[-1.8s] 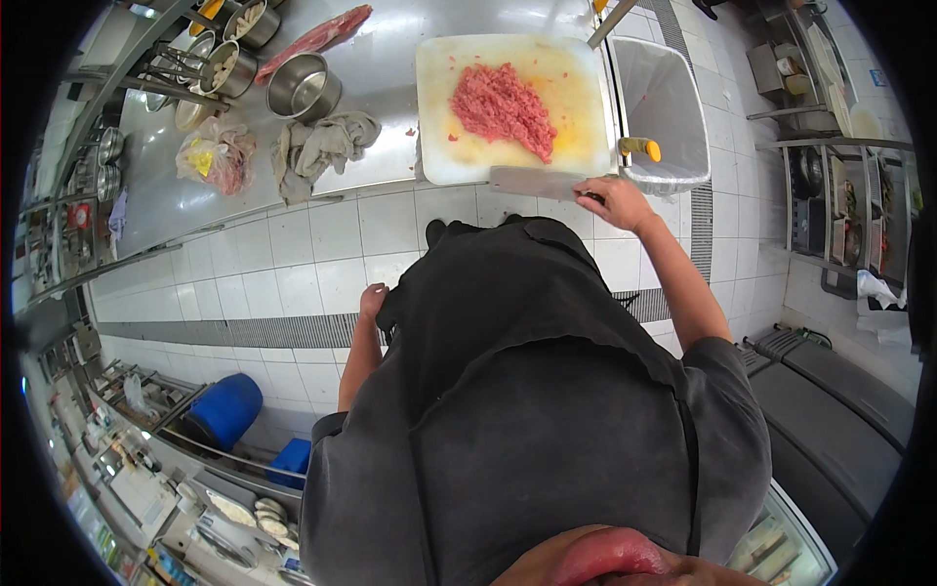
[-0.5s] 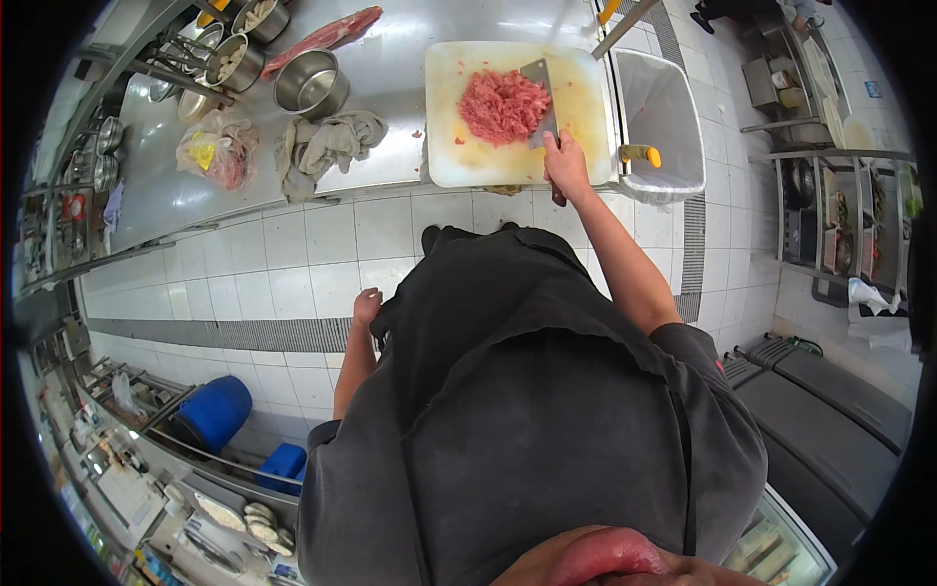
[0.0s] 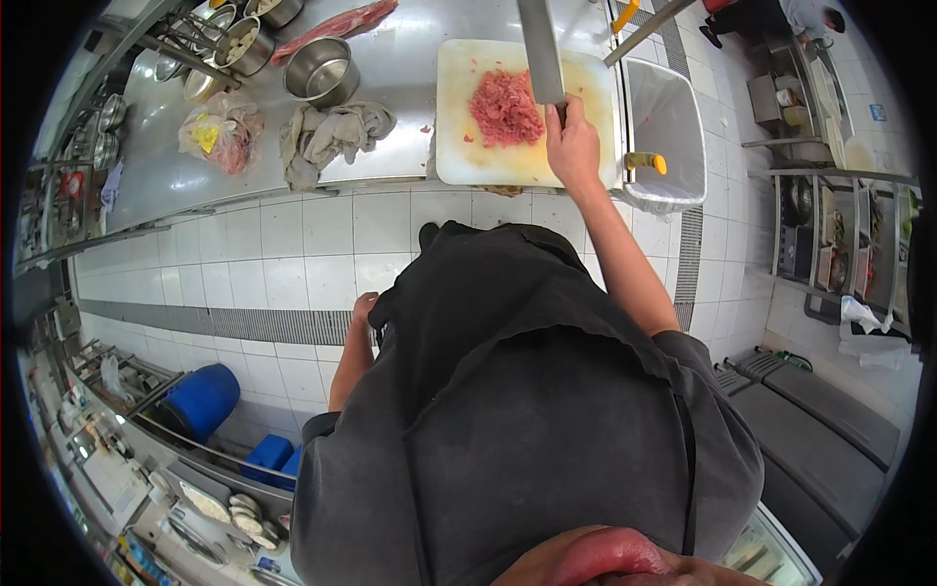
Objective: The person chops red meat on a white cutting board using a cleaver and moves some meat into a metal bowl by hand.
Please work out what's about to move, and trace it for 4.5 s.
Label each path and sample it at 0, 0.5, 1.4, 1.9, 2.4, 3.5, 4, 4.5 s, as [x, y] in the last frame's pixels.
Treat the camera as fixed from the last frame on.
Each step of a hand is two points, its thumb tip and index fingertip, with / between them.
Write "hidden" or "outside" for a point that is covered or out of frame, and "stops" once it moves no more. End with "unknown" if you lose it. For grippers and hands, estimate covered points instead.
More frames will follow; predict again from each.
steel cleaver: [543, 56] [517, 92] [535, 103] [519, 90] [524, 112] [559, 81] [529, 94] [525, 101]
left hand: [382, 297]/[379, 294] [378, 298]/[373, 293] [374, 282]/[369, 278] [380, 289]/[376, 286] [379, 293]/[377, 288] [371, 262]/[368, 256] [342, 160]/[332, 146] [392, 177]/[371, 151]
right hand: [541, 118]/[552, 119] [535, 125]/[545, 123] [551, 131]/[560, 130] [536, 142]/[547, 138] [544, 145]/[554, 138] [561, 129]/[571, 127] [541, 134]/[551, 130] [536, 135]/[548, 133]

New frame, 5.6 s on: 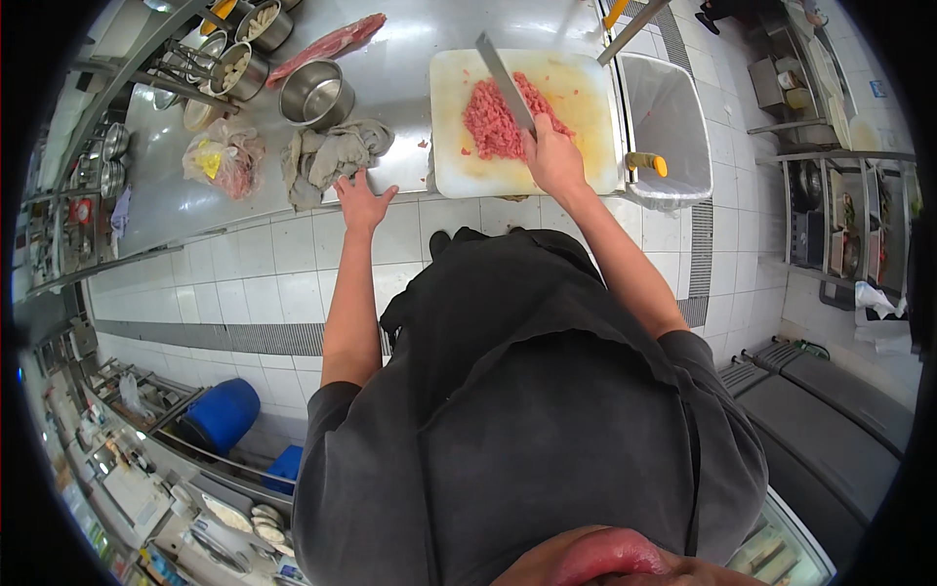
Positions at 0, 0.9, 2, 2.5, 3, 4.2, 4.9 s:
steel cleaver: [507, 85] [511, 115] [514, 123] [508, 106] [515, 124] [523, 139] [527, 195]
right hand: [526, 142]/[540, 136] [548, 134]/[556, 127] [555, 132]/[560, 125] [555, 131]/[560, 124] [558, 138]/[563, 133] [566, 151]/[572, 145] [571, 218]/[559, 200]

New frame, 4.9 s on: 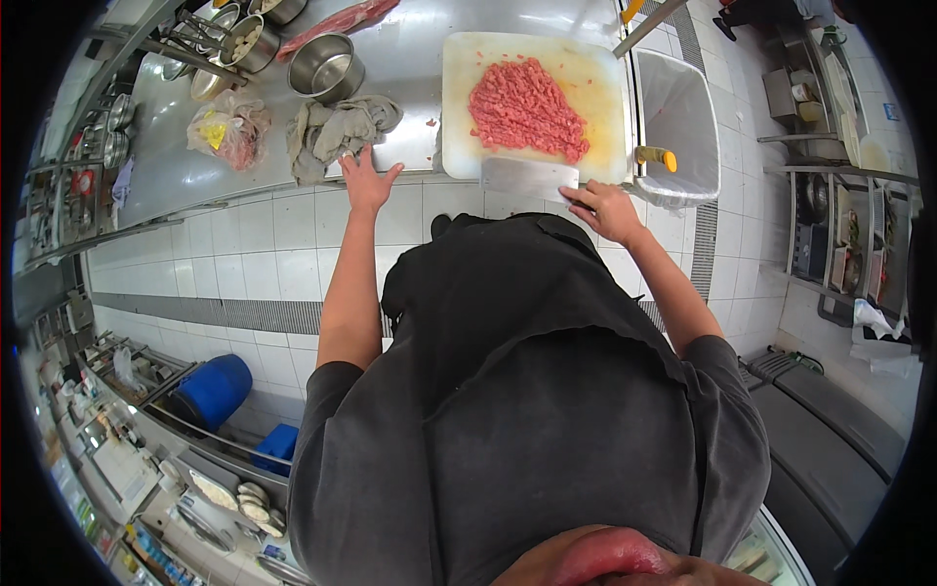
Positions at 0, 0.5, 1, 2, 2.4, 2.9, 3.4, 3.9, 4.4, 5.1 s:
steel cleaver: [533, 180] [539, 120] [568, 54] [526, 76] [534, 69] [556, 70] [547, 82] [525, 82] [523, 71] [505, 74]
right hand: [576, 206]/[566, 188] [579, 148]/[577, 136] [566, 111]/[576, 106] [568, 93]/[574, 83] [572, 107]/[581, 100] [550, 122]/[562, 118] [557, 124]/[568, 120] [536, 122]/[549, 120] [538, 123]/[553, 119] [516, 133]/[532, 129]

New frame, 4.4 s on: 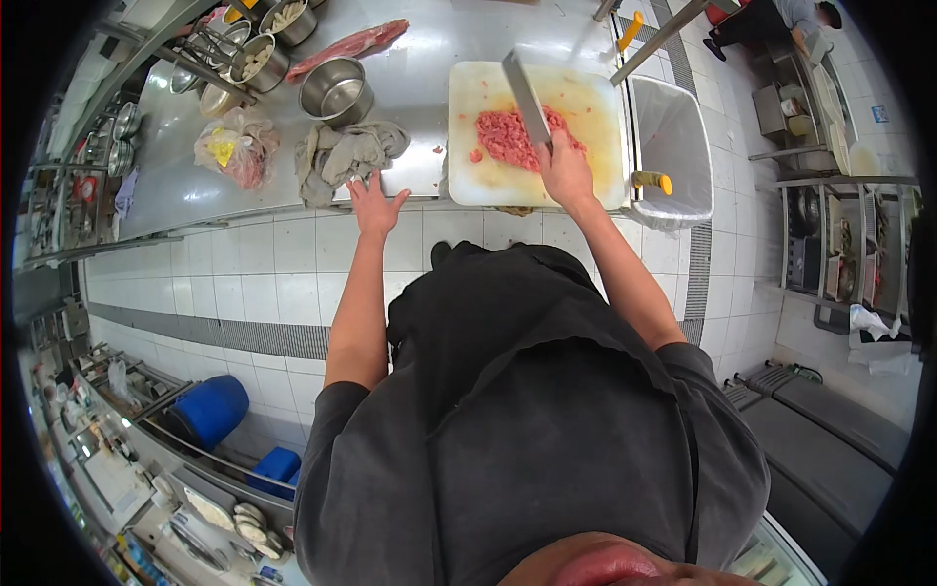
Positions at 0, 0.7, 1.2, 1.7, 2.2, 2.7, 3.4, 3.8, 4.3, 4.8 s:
steel cleaver: [527, 101] [510, 104] [527, 124] [544, 132] [569, 107] [567, 122] [587, 121] [598, 118] [608, 135] [583, 155]
right hand: [541, 151]/[555, 147] [521, 161]/[535, 158] [544, 164]/[557, 160] [558, 163]/[570, 160] [569, 158]/[580, 153] [577, 158]/[587, 157] [590, 168]/[600, 168] [592, 166]/[603, 168] [607, 174]/[612, 180] [581, 184]/[581, 192]

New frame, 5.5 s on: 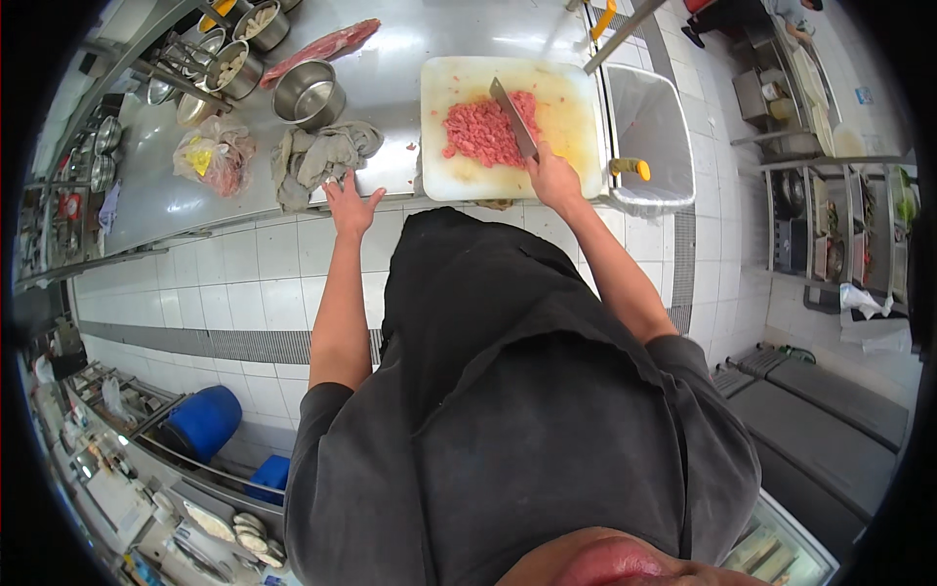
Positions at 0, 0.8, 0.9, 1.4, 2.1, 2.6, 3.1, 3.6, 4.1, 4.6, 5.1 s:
steel cleaver: [515, 122] [499, 97] [490, 122] [567, 137] [534, 126] [458, 161] [531, 136] [515, 120] [568, 95] [520, 106] [515, 111]
pile of minced red meat: [490, 130] [490, 130] [490, 130] [490, 130] [494, 129] [499, 131] [508, 127] [515, 131] [516, 131] [517, 140] [507, 135]
right hand: [531, 161]/[543, 157] [510, 151]/[523, 147] [509, 159]/[521, 155] [574, 177]/[571, 181] [545, 179]/[548, 158] [480, 204]/[474, 183] [542, 164]/[534, 163] [546, 151]/[554, 147] [586, 121]/[590, 132] [558, 125]/[562, 117] [532, 151]/[542, 147]

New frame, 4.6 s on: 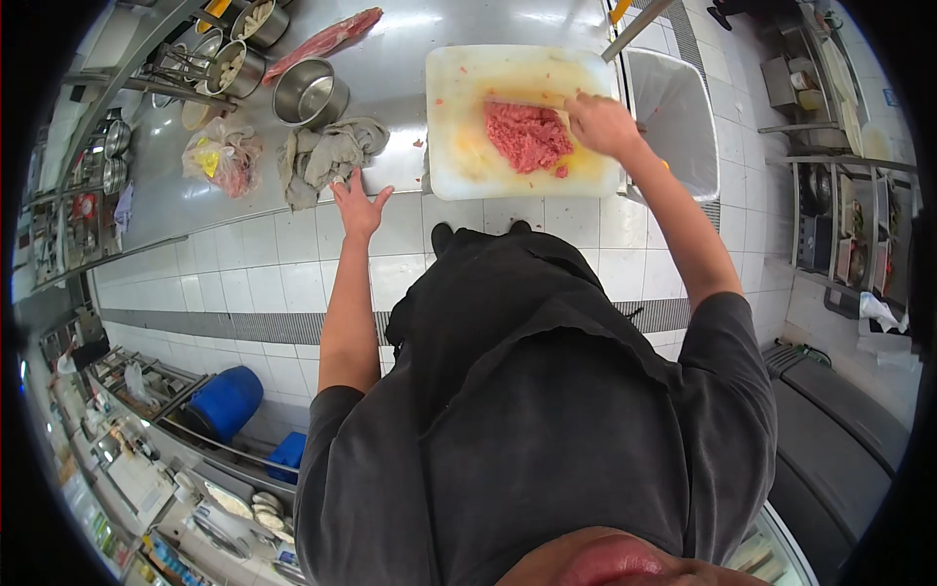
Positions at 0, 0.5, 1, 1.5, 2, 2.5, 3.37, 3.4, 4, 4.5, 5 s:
steel cleaver: [530, 98] [523, 106] [526, 92] [516, 113] [527, 98] [561, 192] [554, 113] [554, 105] [524, 106] [540, 74] [502, 96]
right hand: [571, 119]/[575, 110] [542, 148]/[553, 143] [546, 142]/[559, 138] [537, 150]/[548, 146] [542, 148]/[553, 144] [599, 226]/[597, 209] [594, 129]/[600, 126] [593, 129]/[599, 124] [544, 145]/[555, 136] [547, 136]/[558, 125] [523, 141]/[535, 132]

